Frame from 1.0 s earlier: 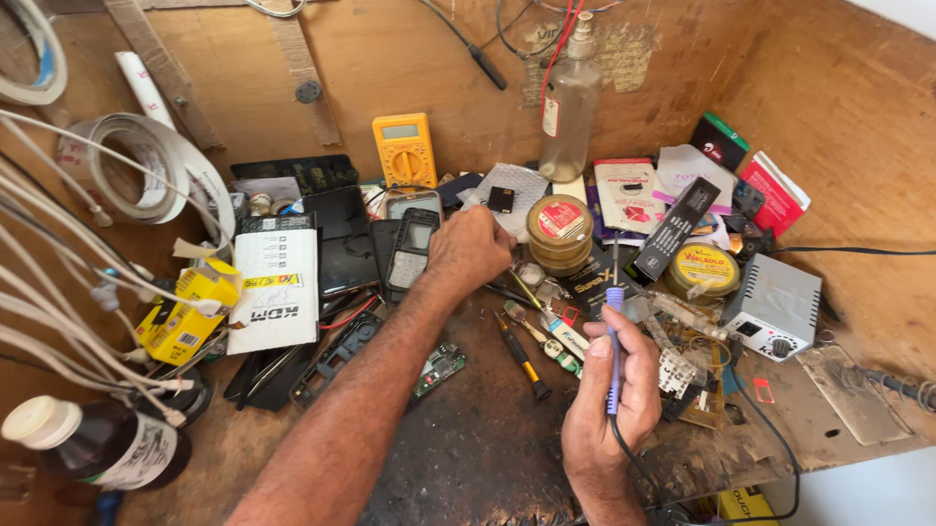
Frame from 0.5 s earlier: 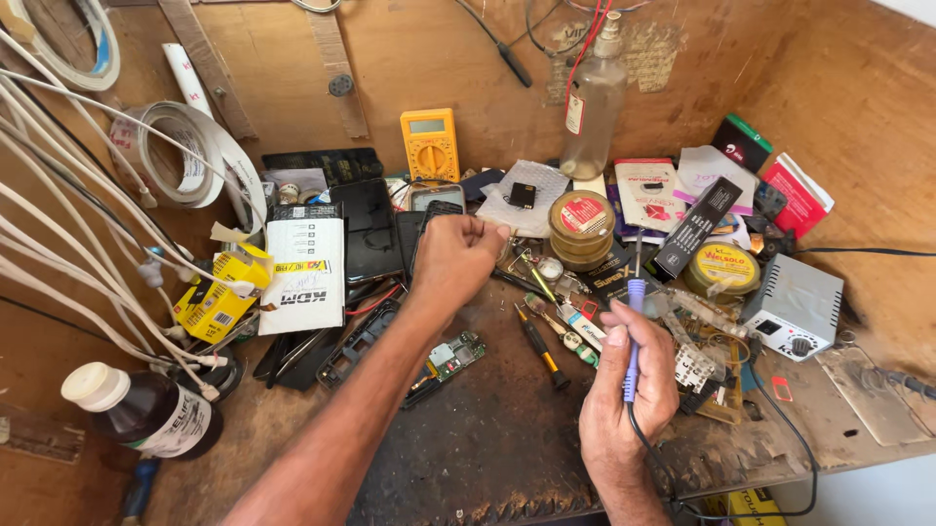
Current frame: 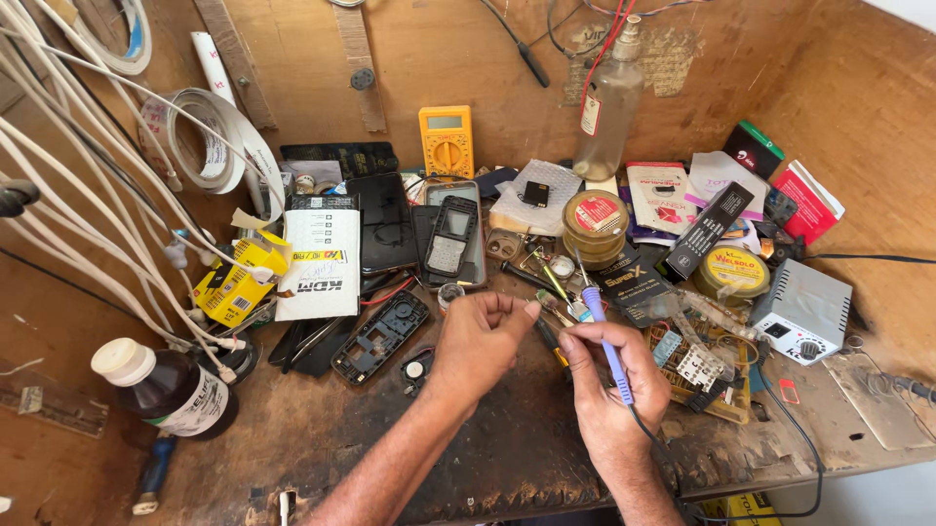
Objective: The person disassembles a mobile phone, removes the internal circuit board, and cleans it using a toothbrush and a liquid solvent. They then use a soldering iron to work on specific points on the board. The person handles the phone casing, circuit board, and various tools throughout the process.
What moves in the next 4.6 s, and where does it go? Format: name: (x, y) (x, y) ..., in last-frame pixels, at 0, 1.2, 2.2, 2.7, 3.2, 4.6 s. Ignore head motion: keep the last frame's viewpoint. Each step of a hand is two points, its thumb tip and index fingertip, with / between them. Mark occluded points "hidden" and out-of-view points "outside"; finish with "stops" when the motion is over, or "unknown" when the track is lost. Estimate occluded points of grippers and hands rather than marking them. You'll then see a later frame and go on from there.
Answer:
purple soldering iron: (603, 330) (591, 356) (595, 394) (593, 395) (593, 396) (622, 375)
green phone circuit board: (452, 353) (452, 353) (452, 353) (452, 353) (452, 353) (474, 347)
left hand: (535, 306)/(532, 321) (516, 357)/(506, 361) (515, 361)/(507, 365) (516, 362)/(509, 366) (516, 364)/(509, 367) (468, 369)/(451, 331)
right hand: (569, 338)/(584, 329) (587, 352)/(589, 321) (579, 387)/(578, 370) (576, 386)/(575, 370) (575, 387)/(574, 371) (643, 371)/(612, 361)

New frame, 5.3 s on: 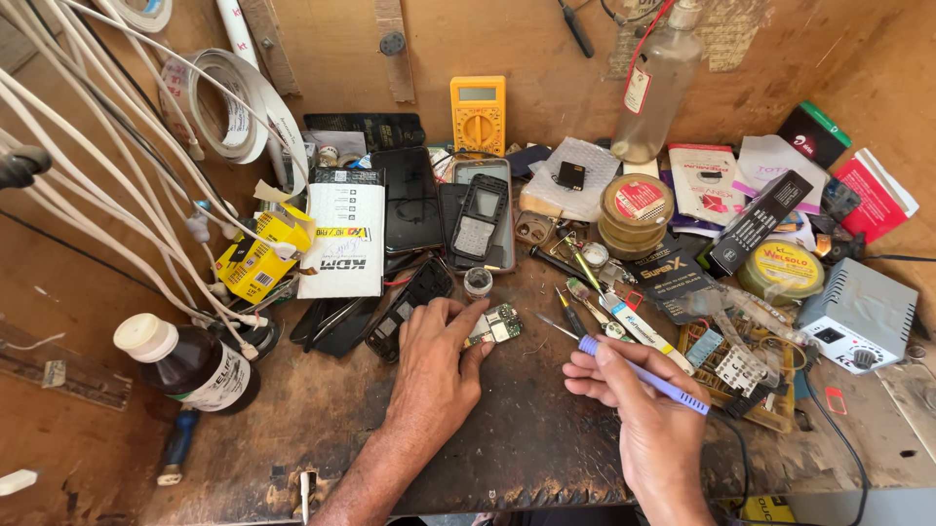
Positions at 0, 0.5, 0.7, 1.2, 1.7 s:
purple soldering iron: (622, 362) (589, 357) (591, 360) (581, 361) (580, 359)
right hand: (613, 352)/(599, 340) (566, 346)/(566, 331) (562, 351)/(563, 338) (555, 352)/(556, 338) (552, 352)/(553, 336)

